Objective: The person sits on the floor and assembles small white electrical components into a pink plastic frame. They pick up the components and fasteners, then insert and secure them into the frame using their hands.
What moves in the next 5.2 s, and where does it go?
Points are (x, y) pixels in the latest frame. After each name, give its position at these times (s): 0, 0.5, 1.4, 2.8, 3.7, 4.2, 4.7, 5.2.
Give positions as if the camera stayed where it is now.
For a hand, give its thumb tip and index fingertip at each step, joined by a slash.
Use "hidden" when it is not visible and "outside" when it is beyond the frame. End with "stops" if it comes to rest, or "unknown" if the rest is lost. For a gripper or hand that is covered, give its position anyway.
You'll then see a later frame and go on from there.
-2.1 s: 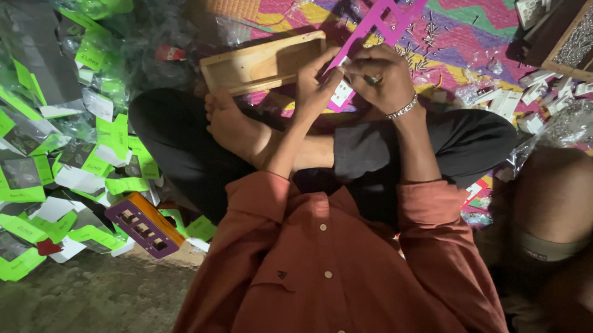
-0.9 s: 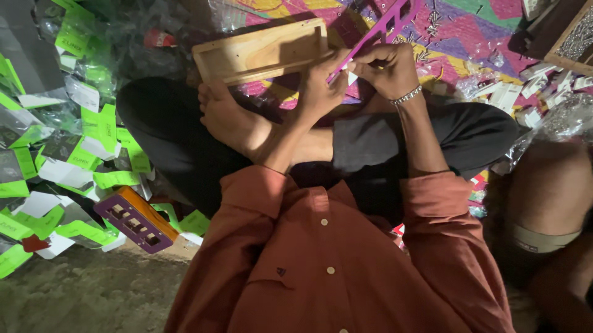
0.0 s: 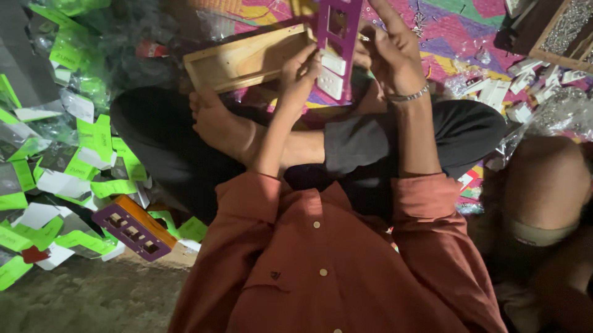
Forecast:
pink plastic switch frame with white socket: (338, 32) (300, 40) (303, 34) (311, 30) (314, 30) (309, 31) stops
left hand: (328, 49)/(328, 33) (292, 44)/(311, 31) (299, 55)/(319, 52) (300, 50)/(320, 56) (299, 53)/(321, 61) (297, 56)/(326, 49) (291, 54)/(323, 47) (295, 46)/(324, 36)
right hand: (383, 33)/(370, 3) (349, 36)/(351, 26) (324, 64)/(322, 60) (325, 70)/(329, 65) (326, 70)/(324, 60) (327, 69)/(325, 63) (326, 66)/(321, 57) (320, 64)/(321, 53)

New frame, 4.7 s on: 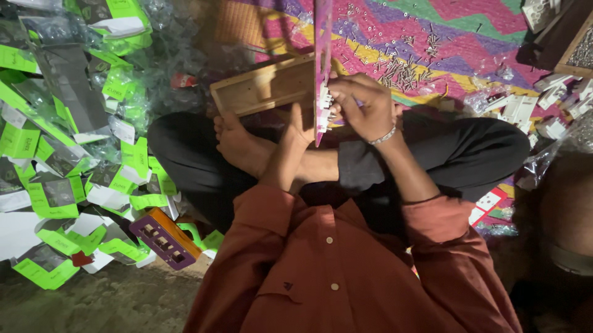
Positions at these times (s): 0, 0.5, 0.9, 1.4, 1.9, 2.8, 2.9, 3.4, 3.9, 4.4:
pink plastic switch frame with white socket: (322, 60) (318, 60) (321, 60) (321, 57) (317, 54) (315, 58) (313, 55) (319, 54) (315, 44) (312, 42)
left hand: (305, 82)/(336, 74) (308, 76)/(337, 64) (308, 84)/(335, 68) (304, 91)/(337, 68) (305, 79)/(337, 63) (305, 75)/(331, 71) (303, 75)/(330, 74) (316, 76)/(334, 65) (312, 73)/(324, 56) (322, 67)/(314, 42)
right hand: (336, 94)/(331, 86) (330, 93)/(330, 83) (332, 91)/(337, 89) (349, 95)/(340, 84) (341, 113)/(334, 91) (317, 119)/(327, 90) (317, 117)/(329, 88) (321, 110)/(330, 81) (355, 71)/(359, 67) (378, 57)/(380, 54)

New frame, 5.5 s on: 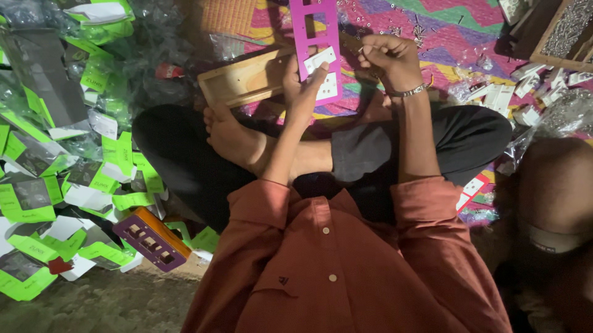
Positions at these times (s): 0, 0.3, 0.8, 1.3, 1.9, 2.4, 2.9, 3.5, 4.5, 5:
pink plastic switch frame with white socket: (315, 30) (321, 32) (330, 39) (329, 39) (316, 37) (303, 44) (303, 41) (316, 42) stops
small metal screw: (360, 51) (353, 55) (345, 65) (341, 69) hidden hidden hidden hidden hidden hidden
left hand: (328, 57)/(319, 41) (328, 57)/(322, 45) (329, 62)/(329, 57) (330, 62)/(328, 60) (331, 62)/(318, 38) (302, 54)/(310, 41) (296, 60)/(315, 34) (308, 55)/(326, 58) (307, 55)/(318, 55) (311, 52)/(323, 55)
right hand: (364, 45)/(361, 39) (361, 57)/(359, 52) (351, 68)/(351, 65) (342, 72)/(344, 66) (348, 71)/(342, 65) (336, 60)/(338, 51) (333, 49)/(337, 45) (323, 69)/(321, 64) stops

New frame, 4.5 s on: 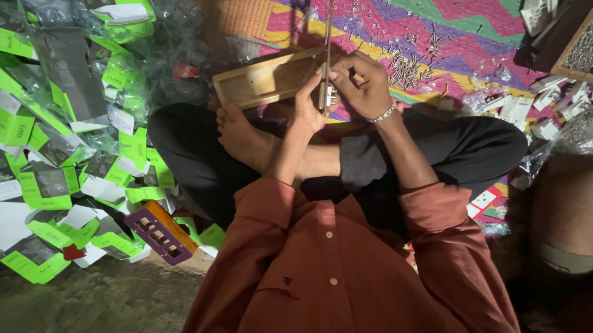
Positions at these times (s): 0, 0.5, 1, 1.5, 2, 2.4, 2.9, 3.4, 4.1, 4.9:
right hand: (333, 74)/(337, 71) (335, 73)/(338, 69) (334, 72)/(337, 70) (335, 70)/(339, 71) (337, 70)/(337, 64) (334, 72)/(335, 68) (334, 70)/(339, 70) (335, 68)/(334, 71) (355, 57)/(354, 55) (360, 44)/(364, 37)

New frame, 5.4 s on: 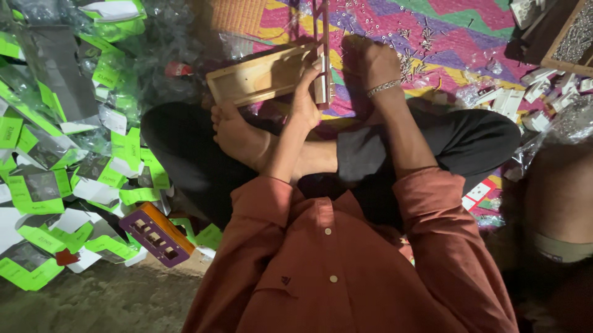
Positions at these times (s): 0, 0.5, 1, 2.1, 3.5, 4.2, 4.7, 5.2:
pink plastic switch frame with white socket: (322, 39) (328, 40) (328, 39) (328, 40) (314, 52) (364, 35) (360, 42) (360, 37)
left hand: (318, 55)/(322, 51) (320, 54)/(330, 57) (319, 54)/(330, 52) (319, 57)/(326, 54) (306, 50)/(321, 49) (365, 81)/(338, 33) (356, 106)/(320, 35) (337, 97)/(314, 39)
right hand: (359, 46)/(360, 40) (337, 66)/(341, 59) (333, 64)/(338, 58) (334, 55)/(331, 54) (322, 61)/(319, 61) (366, 30)/(341, 41) (404, 29)/(355, 32) outside

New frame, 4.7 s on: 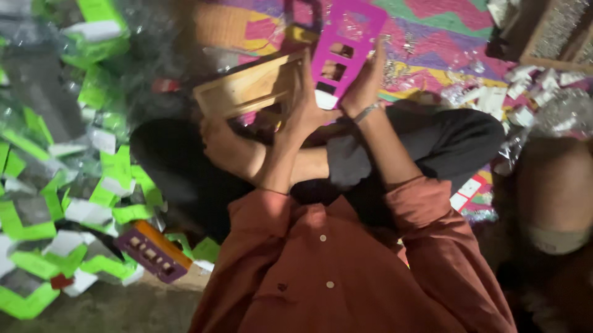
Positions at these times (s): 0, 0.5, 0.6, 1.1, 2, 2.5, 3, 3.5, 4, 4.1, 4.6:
pink plastic switch frame with white socket: (343, 51) (342, 45) (349, 60) (351, 73) (348, 62) (316, 43) (332, 49) (305, 37) (312, 41) (312, 41) (313, 46)
small white switch: hidden (482, 4) outside (428, 16) (322, 71) (303, 63) (315, 71) (300, 55) (306, 57) stops
left hand: (344, 112)/(304, 45) (324, 105)/(298, 50) (323, 109)/(311, 58) (321, 110)/(320, 63) (319, 103)/(306, 55) (310, 92)/(287, 53) (315, 96)/(302, 58) (316, 83)/(272, 50) (318, 85)/(276, 52) stops
right hand: (384, 37)/(338, 41) outside outside outside (401, 42)/(399, 40) (369, 58)/(373, 50) (357, 54)/(359, 46) (429, 43)/(429, 40) (384, 59)/(385, 53) (392, 52)/(393, 48) (376, 63)/(380, 53)

